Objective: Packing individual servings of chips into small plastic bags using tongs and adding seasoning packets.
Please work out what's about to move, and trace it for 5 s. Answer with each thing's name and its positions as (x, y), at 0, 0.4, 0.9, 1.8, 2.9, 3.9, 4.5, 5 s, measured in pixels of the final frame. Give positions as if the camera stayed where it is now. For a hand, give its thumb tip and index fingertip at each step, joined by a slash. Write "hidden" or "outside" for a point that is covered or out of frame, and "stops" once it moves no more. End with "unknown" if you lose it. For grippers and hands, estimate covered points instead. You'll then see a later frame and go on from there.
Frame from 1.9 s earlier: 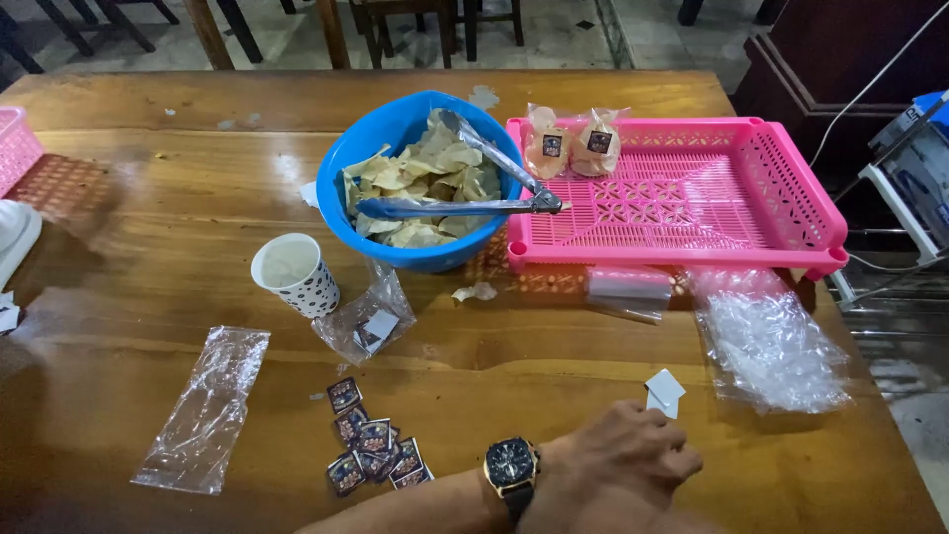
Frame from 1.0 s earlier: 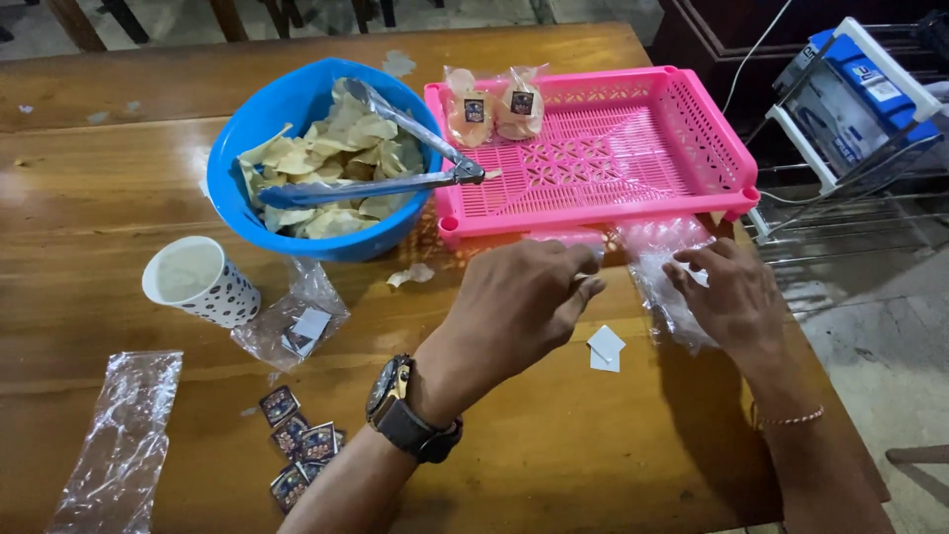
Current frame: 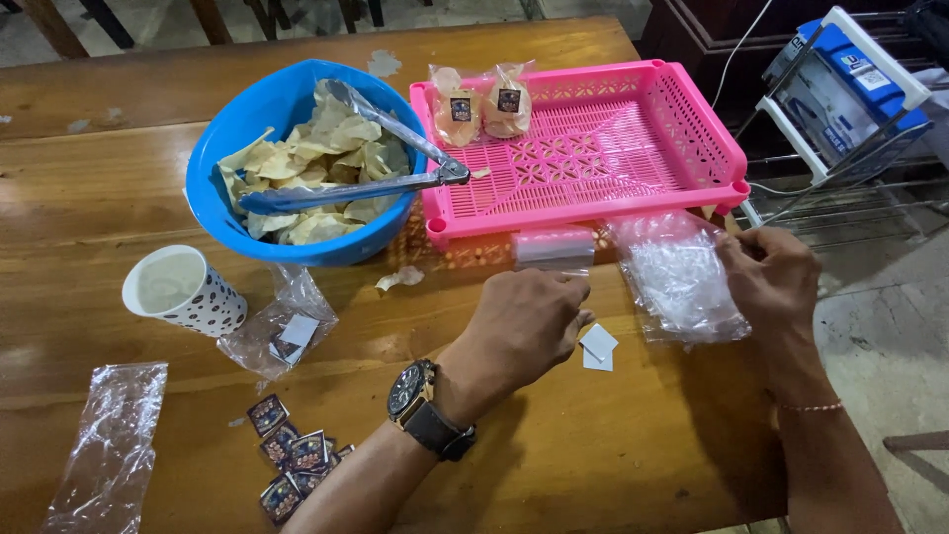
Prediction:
clear plastic bag: (676, 276) (681, 234) (585, 267) (520, 220) (507, 247) (480, 253) (491, 246) (494, 246)
left hand: (587, 318)/(564, 314) (615, 282)/(609, 261) (556, 230)/(560, 228) (506, 190)/(504, 173) (507, 191)/(499, 195) (502, 182)/(490, 195) (522, 195)/(505, 206) (525, 197)/(490, 209)
right hand: (723, 234)/(731, 249) (760, 226)/(755, 248) (648, 270)/(648, 258) (556, 148)/(554, 140) (531, 175)/(524, 161) (526, 181)/(522, 149) (533, 182)/(537, 180) (535, 195)/(523, 172)

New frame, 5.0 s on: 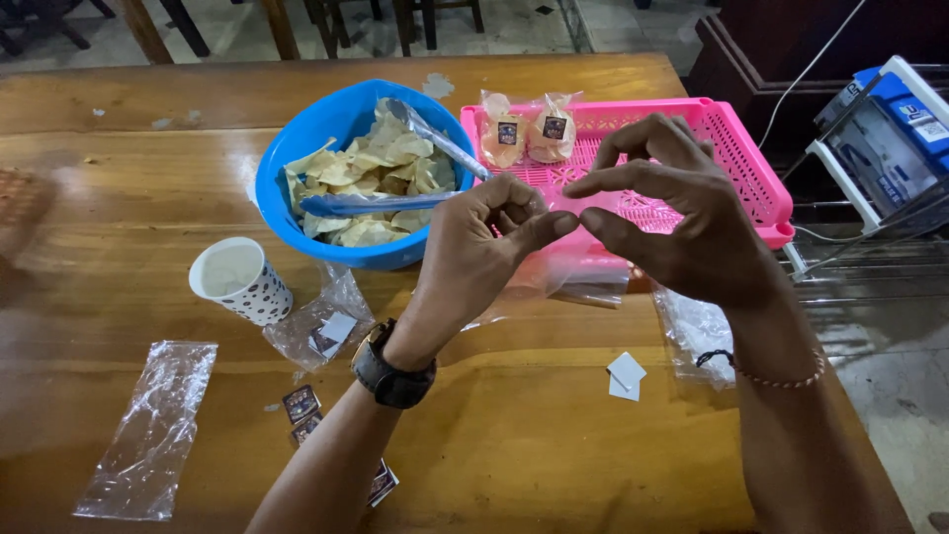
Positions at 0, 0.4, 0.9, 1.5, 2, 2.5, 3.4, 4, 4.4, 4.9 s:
clear plastic bag: (537, 264) (555, 256) (585, 315) (573, 259) (535, 294) (522, 288) (535, 301) (581, 248) (599, 238) (621, 243)
left hand: (572, 220)/(537, 229) (578, 234)/(554, 231) (551, 210)/(591, 194) (554, 228)/(569, 224) (532, 224)/(542, 231) (548, 231)/(561, 234) (551, 229)/(564, 225) (554, 268)/(547, 284) (566, 265)/(554, 270) (564, 304)/(541, 314)
right hand: (582, 219)/(572, 197) (580, 231)/(584, 216) (590, 227)/(593, 210) (601, 216)/(606, 209) (627, 289)/(619, 282) (593, 288)/(578, 266) (566, 297)/(589, 310) (626, 194)/(605, 189) (645, 175)/(628, 168) (693, 157)/(680, 149)

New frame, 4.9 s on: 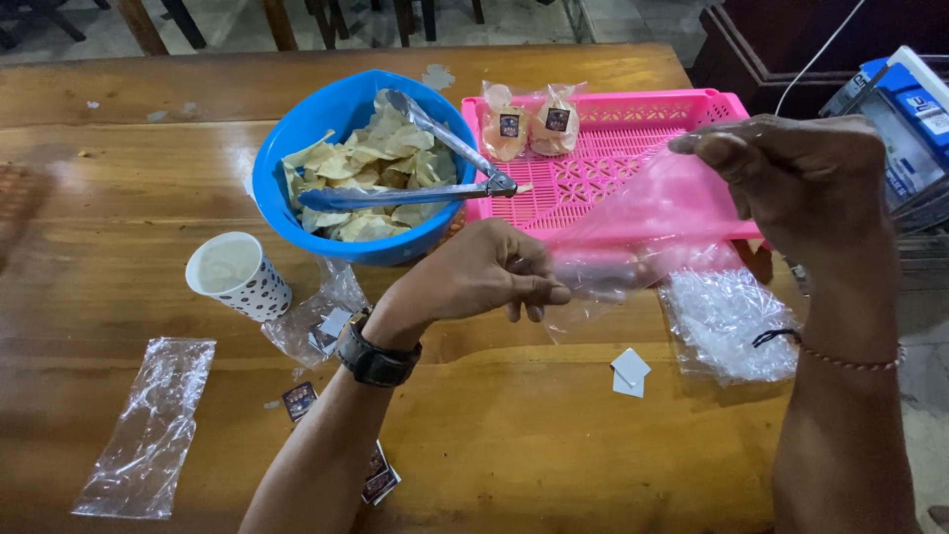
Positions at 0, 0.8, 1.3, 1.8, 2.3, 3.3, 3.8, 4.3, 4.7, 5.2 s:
clear plastic bag: (630, 237) (623, 260) (607, 261) (612, 255) (585, 289) (582, 288) (534, 309) (516, 313) (504, 306) (491, 309)
metal tongs: (424, 168) (424, 168) (424, 168) (424, 168) (424, 168) (424, 168) (424, 168) (392, 159) (458, 123) (462, 139)
left hand: (571, 300)/(547, 310) (564, 311)/(579, 302) (577, 284)/(578, 288) (567, 310)/(584, 297) (574, 333)/(631, 282) (585, 352)/(627, 299) (521, 380)/(562, 332) (498, 384)/(544, 336) (496, 364)/(532, 282) (497, 361)/(528, 313)
right hand: (706, 148)/(692, 140) (690, 163)/(689, 154) (646, 198)/(643, 185) (654, 201)/(647, 181) (618, 276)/(606, 249) (718, 122)/(640, 158) (393, 214)/(433, 105) (386, 210)/(433, 133) (466, 164)/(472, 92) (481, 155)/(465, 113)

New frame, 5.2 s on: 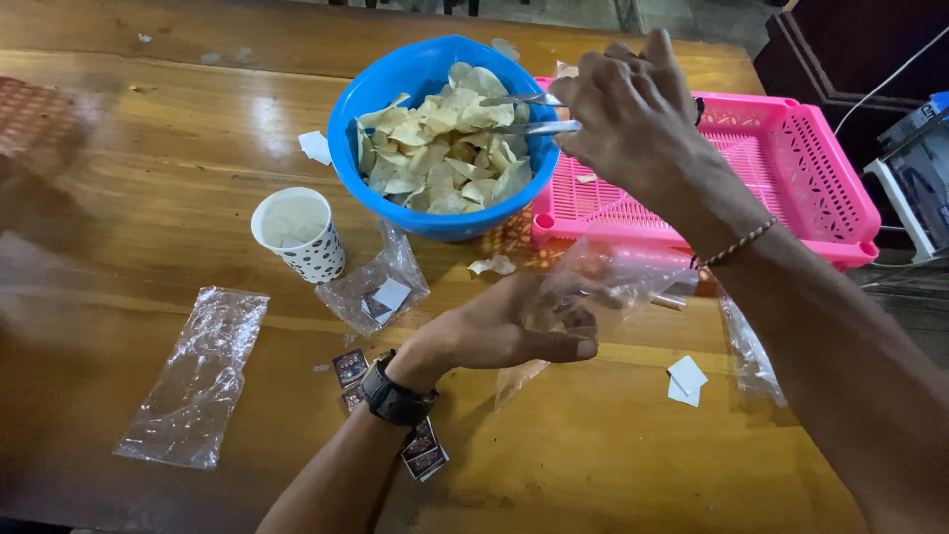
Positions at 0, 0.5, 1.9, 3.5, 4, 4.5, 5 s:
clear plastic bag: (590, 297) (609, 309) (568, 295) (578, 294) (627, 327) (582, 306) (560, 298)
metal tongs: (549, 116) (545, 119) (596, 119) (542, 158) (540, 147) (535, 155) (545, 146)
left hand: (599, 352)/(625, 305) (610, 371)/(642, 315) (594, 340)/(594, 334) (609, 340)/(616, 306) (659, 369)/(673, 341) (608, 346)/(620, 327) (588, 329)/(599, 306)
right hand: (565, 135)/(561, 88) (547, 129)/(553, 86) (611, 159)/(608, 124) (540, 204)/(549, 122) (524, 186)/(539, 99) (538, 194)/(546, 126) (554, 170)/(558, 127)

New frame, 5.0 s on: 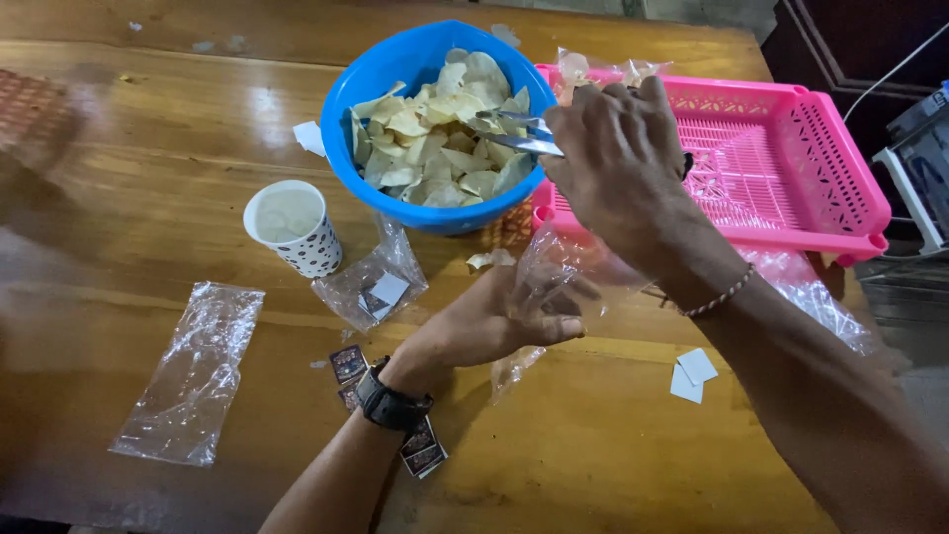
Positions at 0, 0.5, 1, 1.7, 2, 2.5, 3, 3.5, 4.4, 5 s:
clear plastic bag: (556, 294) (541, 284) (544, 285) (556, 296) (570, 302) (564, 300) (554, 300) (550, 299) (547, 297) (555, 315)
metal tongs: (541, 136) (579, 111) (785, 133) (712, 260) (677, 276) (736, 170) (541, 128) (558, 119) (801, 199) (653, 290)
pale chip: (486, 122) (493, 94) (613, 133) (559, 295) hidden hidden hidden hidden hidden hidden
pale chip: hidden hidden hidden hidden hidden hidden hidden (471, 108) (595, 222) (548, 332)
left hand: (584, 326)/(595, 302) (573, 313)/(568, 307) (573, 316)/(587, 287) (587, 334)/(600, 303) (590, 369)/(610, 290) (581, 350)/(601, 310) (578, 349)/(601, 305) (576, 344)/(594, 300) (572, 339)/(593, 294) (583, 363)/(602, 327)
right hand: (551, 162)/(555, 116) (588, 141)/(597, 108) (856, 184)/(814, 118) (756, 282)/(699, 244) (761, 300)/(687, 228) (774, 219)/(741, 121) (543, 154)/(538, 91) (569, 135)/(570, 89) (945, 198)/(835, 171) (690, 294)/(656, 266)

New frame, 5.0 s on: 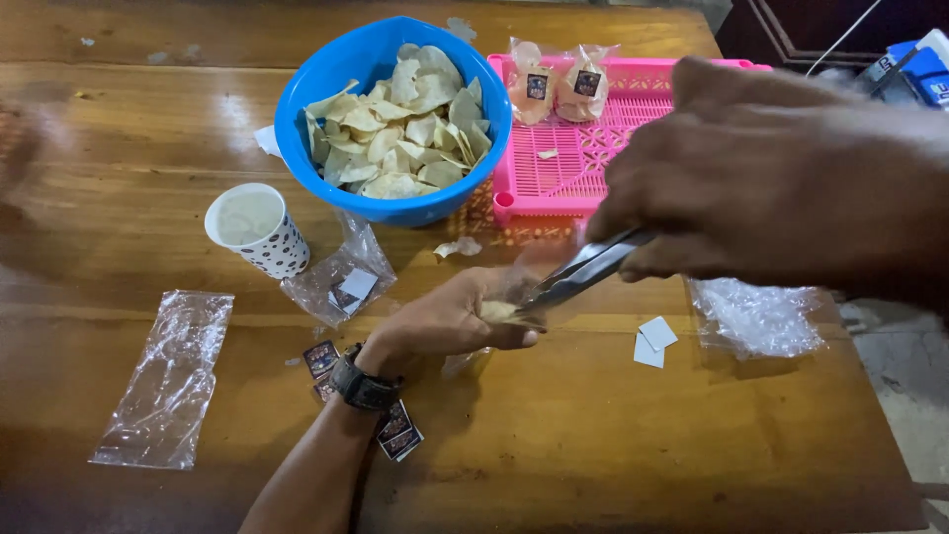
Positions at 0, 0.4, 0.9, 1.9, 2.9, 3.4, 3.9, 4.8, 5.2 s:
clear plastic bag: (512, 297) (523, 296) (543, 290) (532, 243) (561, 250) (548, 231) (520, 207) (514, 215) (522, 202)
metal tongs: (593, 264) (568, 277) (588, 275) (689, 150) (498, 96) (530, 76) (633, 65) (682, 180) (708, 136)
pale chip: hidden hidden hidden (509, 301) (522, 308) (511, 298) (498, 283) (497, 287) hidden
pale chip: (500, 311) (504, 320) (508, 329) (503, 292) (511, 300) (502, 289) (487, 276) hidden hidden
large oval chip: hidden hidden hidden hidden (458, 102) (445, 81) (504, 12) (496, 251) (499, 243)
left hand: (538, 340)/(558, 306) (539, 357)/(570, 307) (537, 366)/(559, 268) (527, 317)/(548, 287) (537, 330)/(556, 297) (526, 317)/(546, 280) (522, 300)/(542, 263) (526, 308)/(536, 279) (523, 290)/(535, 268)
right hand: (624, 265)/(597, 242) (602, 273)/(572, 254) (642, 292)/(585, 243) (724, 187)/(656, 123) (494, 105)/(487, 63) (539, 101)/(541, 70) (659, 111)/(666, 56) (707, 232)/(700, 147) (738, 223)/(722, 119)

